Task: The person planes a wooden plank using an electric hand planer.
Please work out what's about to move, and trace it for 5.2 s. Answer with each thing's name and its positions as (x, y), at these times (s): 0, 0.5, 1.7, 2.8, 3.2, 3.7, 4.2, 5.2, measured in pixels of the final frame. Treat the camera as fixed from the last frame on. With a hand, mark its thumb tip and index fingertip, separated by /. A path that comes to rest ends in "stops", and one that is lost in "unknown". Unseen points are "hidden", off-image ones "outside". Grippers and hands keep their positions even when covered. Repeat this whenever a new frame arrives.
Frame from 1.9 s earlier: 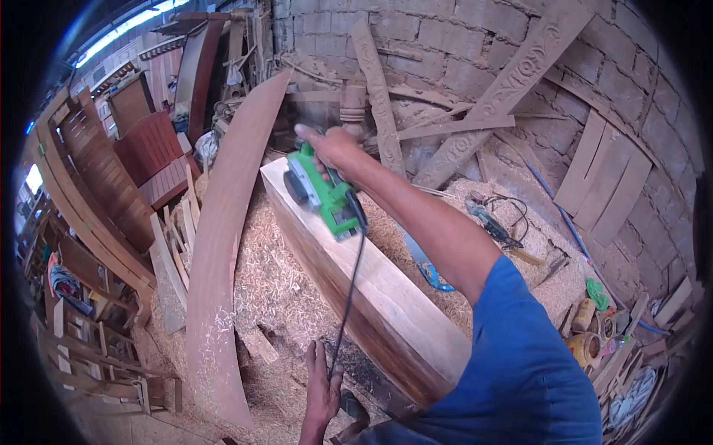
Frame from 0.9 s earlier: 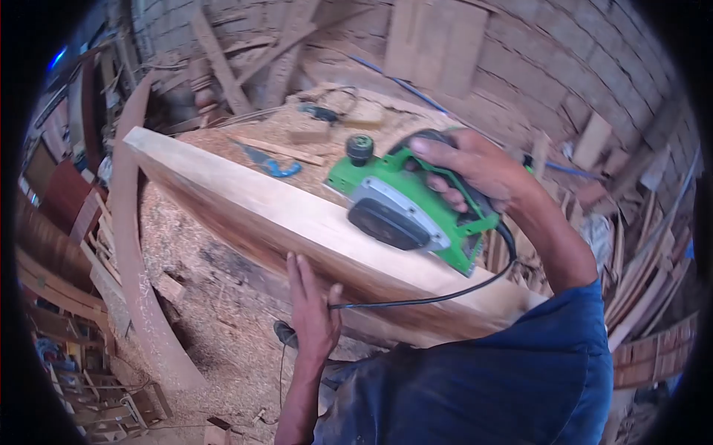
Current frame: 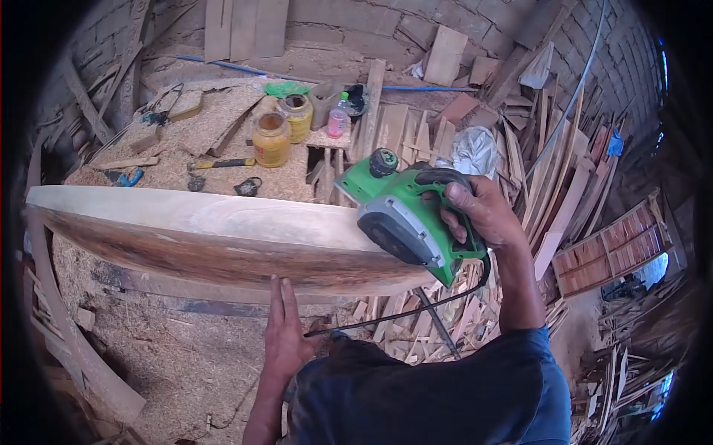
green electric hand planer: (410, 217) (515, 230) (454, 230) (157, 211) (107, 206) (70, 200) (52, 197) hidden
black power cord: (407, 313) (499, 304) (459, 288) (275, 288) (227, 278) (171, 259) (137, 244) (75, 226)
left hand: (321, 329)/(284, 280) (432, 335)/(424, 324) (403, 345)/(400, 332) (241, 354)/(240, 343) (203, 351)/(203, 340) (153, 328)/(156, 319) (116, 297)/(119, 292) (64, 276)/(68, 272)
right hand: (443, 184)/(426, 196) (546, 223)/(525, 224) (478, 221)/(466, 217) (135, 186)/(166, 195) (85, 181)/(107, 190) (54, 182)/(74, 188) (38, 181)/(55, 184) unknown

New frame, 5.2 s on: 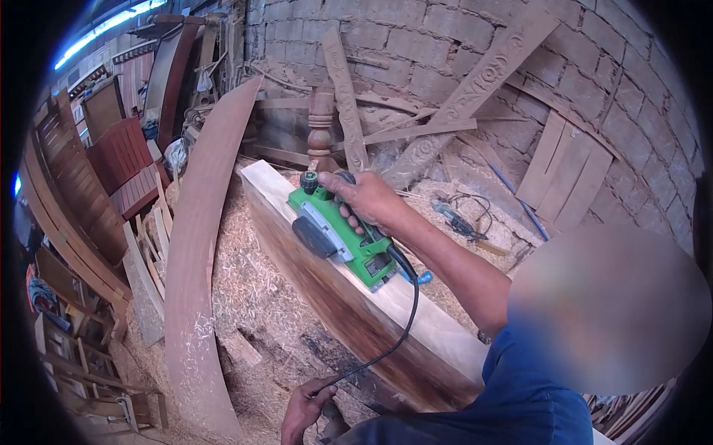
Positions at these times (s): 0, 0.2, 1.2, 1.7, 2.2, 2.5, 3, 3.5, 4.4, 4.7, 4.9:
green electric hand planer: (341, 230) (311, 203) (556, 392) (597, 443) outside hidden hidden hidden outside (600, 440) (587, 431)
black power cord: (396, 345) (374, 320) (515, 426) outside outside outside hidden hidden outside outside outside
left hand: (335, 389)/(336, 380) (320, 373)/(322, 365) (449, 444)/(444, 415) outside outside outside unknown
right hand: (317, 176)/(337, 206) (289, 152)/(311, 179) (566, 379)/(559, 381) (612, 437)/(605, 434) (617, 444)/(609, 443) unknown

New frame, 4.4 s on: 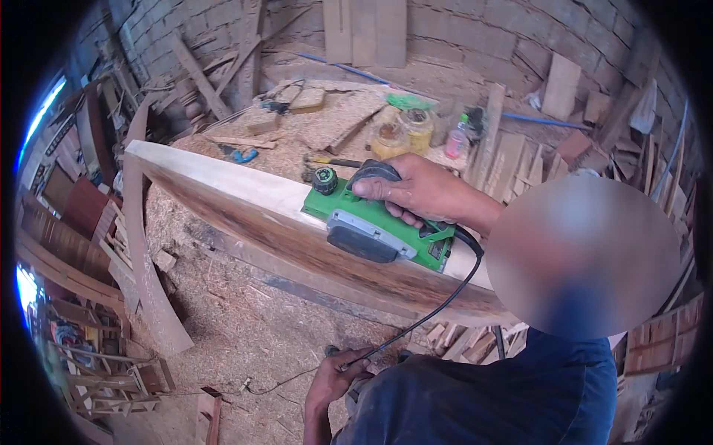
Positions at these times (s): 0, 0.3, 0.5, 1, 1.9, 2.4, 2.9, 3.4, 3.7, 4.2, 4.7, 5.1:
green electric hand planer: (377, 220) (274, 188) (235, 174) (187, 155) (145, 143) (138, 138) (170, 203) (338, 417) (394, 429) (452, 409) (461, 400) (453, 403)
black power cord: (429, 317) (362, 285) (316, 267) (251, 231) (180, 190) (175, 187) (152, 224) outside (360, 430) (439, 390) (412, 362) (393, 353)
left hand: (367, 364)/(370, 353) (304, 348)/(308, 336) (269, 334)/(273, 322) (216, 297)/(221, 288) (163, 239)/(166, 234) (162, 224)/(166, 220) (198, 245)/(206, 242) (321, 216)/(330, 179) (385, 226)/(394, 189) (503, 267)/(504, 231) (542, 277)/(509, 250) (538, 256)/(496, 234)
right hand: (352, 189)/(384, 209) (247, 157)/(282, 173) (209, 145)/(239, 157) (162, 137)/(186, 144) (127, 129)/(140, 133) (122, 121)/(133, 130) (156, 213)/(185, 210) (340, 410)/(354, 410) (414, 416)/(405, 422) (469, 398)/(456, 402) (473, 388)/(463, 389) (471, 392)/(461, 393)

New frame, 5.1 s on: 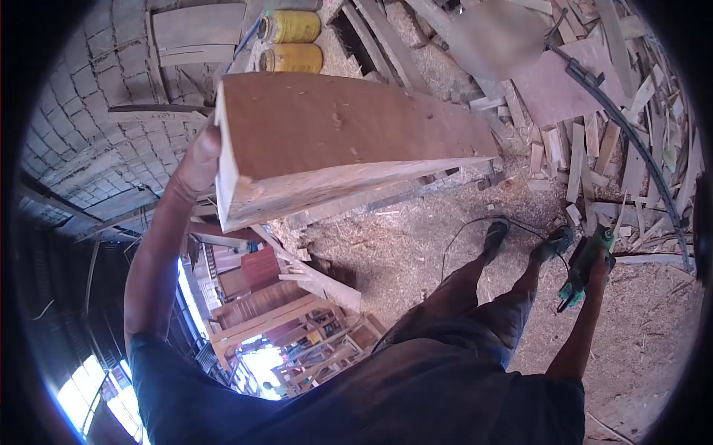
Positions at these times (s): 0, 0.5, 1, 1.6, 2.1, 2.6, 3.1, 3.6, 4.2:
green electric hand planer: (584, 267) (572, 256) (570, 255) (580, 256) (569, 254) (560, 254) (550, 259) (562, 261) (545, 257)
black power cord: (474, 221) (473, 217) (469, 215) (468, 216) (463, 220) (459, 221) (463, 221) (461, 224) (451, 226)
left hand: (202, 129)/(252, 105) (196, 158)/(232, 129) (199, 182)/(220, 142) (225, 190)/(235, 128) (209, 157)/(239, 104) (176, 163)/(246, 110) (201, 157)/(230, 104) (210, 174)/(204, 139) (205, 226)/(215, 222)
right hand: (603, 245)/(596, 245) (585, 236)/(580, 241) (578, 228)/(578, 238) (588, 232)/(586, 242) (580, 232)/(577, 239) (575, 234)/(572, 240) (565, 239)/(559, 239) (577, 244)/(573, 246) (557, 239)/(553, 237)

